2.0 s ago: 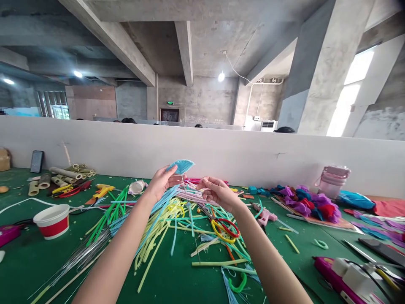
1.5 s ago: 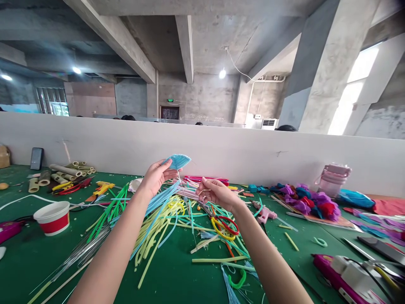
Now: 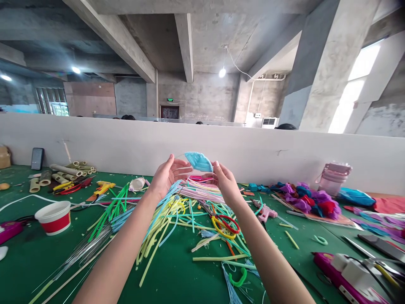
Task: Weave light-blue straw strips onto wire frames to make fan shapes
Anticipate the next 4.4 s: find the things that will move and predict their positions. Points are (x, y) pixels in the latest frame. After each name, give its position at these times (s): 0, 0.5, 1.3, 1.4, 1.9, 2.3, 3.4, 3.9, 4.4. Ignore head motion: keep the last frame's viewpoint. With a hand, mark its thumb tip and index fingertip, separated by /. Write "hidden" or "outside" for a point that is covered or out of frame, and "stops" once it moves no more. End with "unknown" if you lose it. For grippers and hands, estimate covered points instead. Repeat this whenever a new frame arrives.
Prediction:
wire fan frame with light-blue weaving: (199, 162) (203, 166) (208, 164) (210, 162) (221, 158) (218, 159) (195, 209) (195, 214) (195, 214)
left hand: (175, 154)/(184, 164) (177, 153)/(189, 169) (176, 153)/(196, 163) (178, 155)/(197, 167) (194, 178)/(190, 185) (196, 180)/(189, 186) (171, 216)/(175, 214) (162, 201)/(164, 200) (184, 205)/(185, 204)
right hand: (214, 162)/(205, 164) (211, 163)/(205, 168) (216, 160)/(210, 165) (218, 159)/(213, 164) (229, 156)/(223, 161) (227, 158)/(222, 161) (197, 196)/(196, 194) unknown

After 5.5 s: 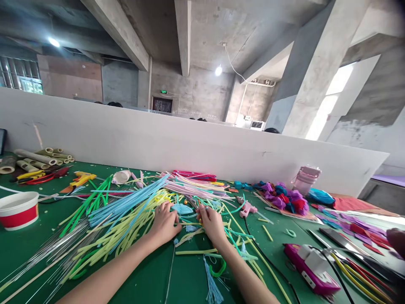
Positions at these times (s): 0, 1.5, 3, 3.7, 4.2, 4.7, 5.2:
wire fan frame with light-blue weaving: (182, 209) (186, 209) (179, 217) (179, 216) (181, 218) (180, 220) (180, 221)
left hand: (179, 224)/(177, 224) (174, 212)/(176, 215) (177, 207)/(175, 208) (163, 212)/(166, 217) (175, 215)/(175, 217) (178, 214)/(179, 218) (181, 215)/(181, 217)
right hand: (201, 204)/(196, 215) (197, 213)/(194, 214) (186, 221)/(184, 222) (187, 222)/(184, 223) (188, 220)/(185, 222) (184, 218)/(184, 224) (183, 217)/(183, 219)

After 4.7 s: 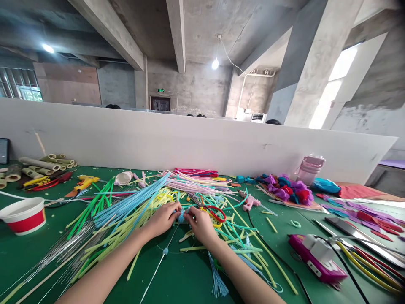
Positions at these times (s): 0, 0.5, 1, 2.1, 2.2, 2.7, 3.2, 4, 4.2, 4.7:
left hand: (181, 211)/(181, 214) (183, 212)/(183, 214) (184, 215)/(184, 216) (179, 217)/(178, 216) (180, 215)/(179, 216) (183, 212)/(184, 215) (181, 213)/(187, 210) (184, 213)/(185, 210) (184, 210)/(186, 208) (177, 206)/(176, 208)

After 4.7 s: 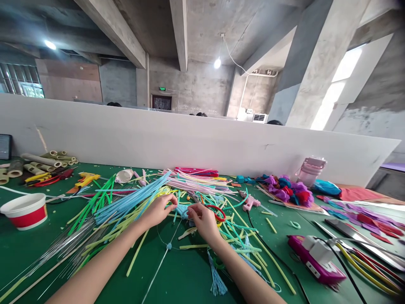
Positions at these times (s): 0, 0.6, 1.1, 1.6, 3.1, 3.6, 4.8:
wire fan frame with light-blue weaving: (183, 212) (181, 214) (184, 211) (188, 201) (179, 204) stops
left hand: (177, 205)/(176, 206) (185, 208)/(188, 210) (184, 214)/(183, 214) (177, 204)/(182, 200) (181, 211)/(179, 196) (182, 212)/(180, 196) (178, 213)/(179, 195)
right hand: (189, 208)/(187, 212) (187, 209)/(186, 213) (190, 208)/(190, 213) (200, 203)/(200, 208) (189, 209)/(193, 205) (187, 209)/(189, 212) (193, 202)/(186, 211)

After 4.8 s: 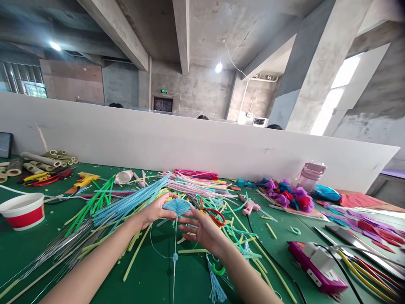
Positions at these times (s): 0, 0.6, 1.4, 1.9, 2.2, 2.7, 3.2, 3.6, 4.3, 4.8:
wire fan frame with light-blue weaving: (178, 207) (179, 202) (181, 206) (180, 205) (181, 205) (179, 205) (179, 198) (178, 163) (182, 168) (182, 168)
left hand: (178, 216)/(179, 198) (178, 210)/(178, 193) (179, 215)/(181, 199) (178, 216)/(182, 193) (180, 213)/(182, 200) (181, 209)/(179, 197) (182, 205)/(179, 193) (186, 173)/(180, 160) (193, 180)/(188, 172) (194, 174)/(190, 173)
right hand: (193, 205)/(186, 214) (177, 223)/(177, 227) (184, 213)/(181, 217) (184, 211)/(184, 218) (183, 212)/(183, 218) (192, 206)/(190, 208) (194, 196)/(192, 195) (201, 160)/(196, 162) (199, 160)/(196, 166) (194, 164)/(194, 164)

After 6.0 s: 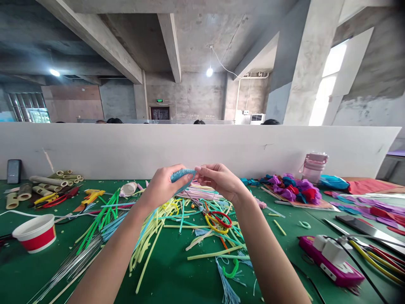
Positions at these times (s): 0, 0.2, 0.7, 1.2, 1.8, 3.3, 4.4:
wire fan frame with light-blue weaving: (182, 175) (181, 174) (182, 172) (162, 160) (155, 163) (167, 164) (165, 165)
left hand: (194, 175)/(190, 182) (193, 175)/(188, 182) (187, 168)/(188, 171) (173, 159)/(171, 162) (147, 157)/(154, 160) (179, 165)/(179, 169) (179, 164)/(177, 169)
right hand: (196, 169)/(196, 176) (194, 170)/(194, 175) (194, 163)/(194, 169) (199, 158)/(199, 151) (180, 170)/(177, 164) (183, 172)/(183, 167) (184, 169)/(183, 175)

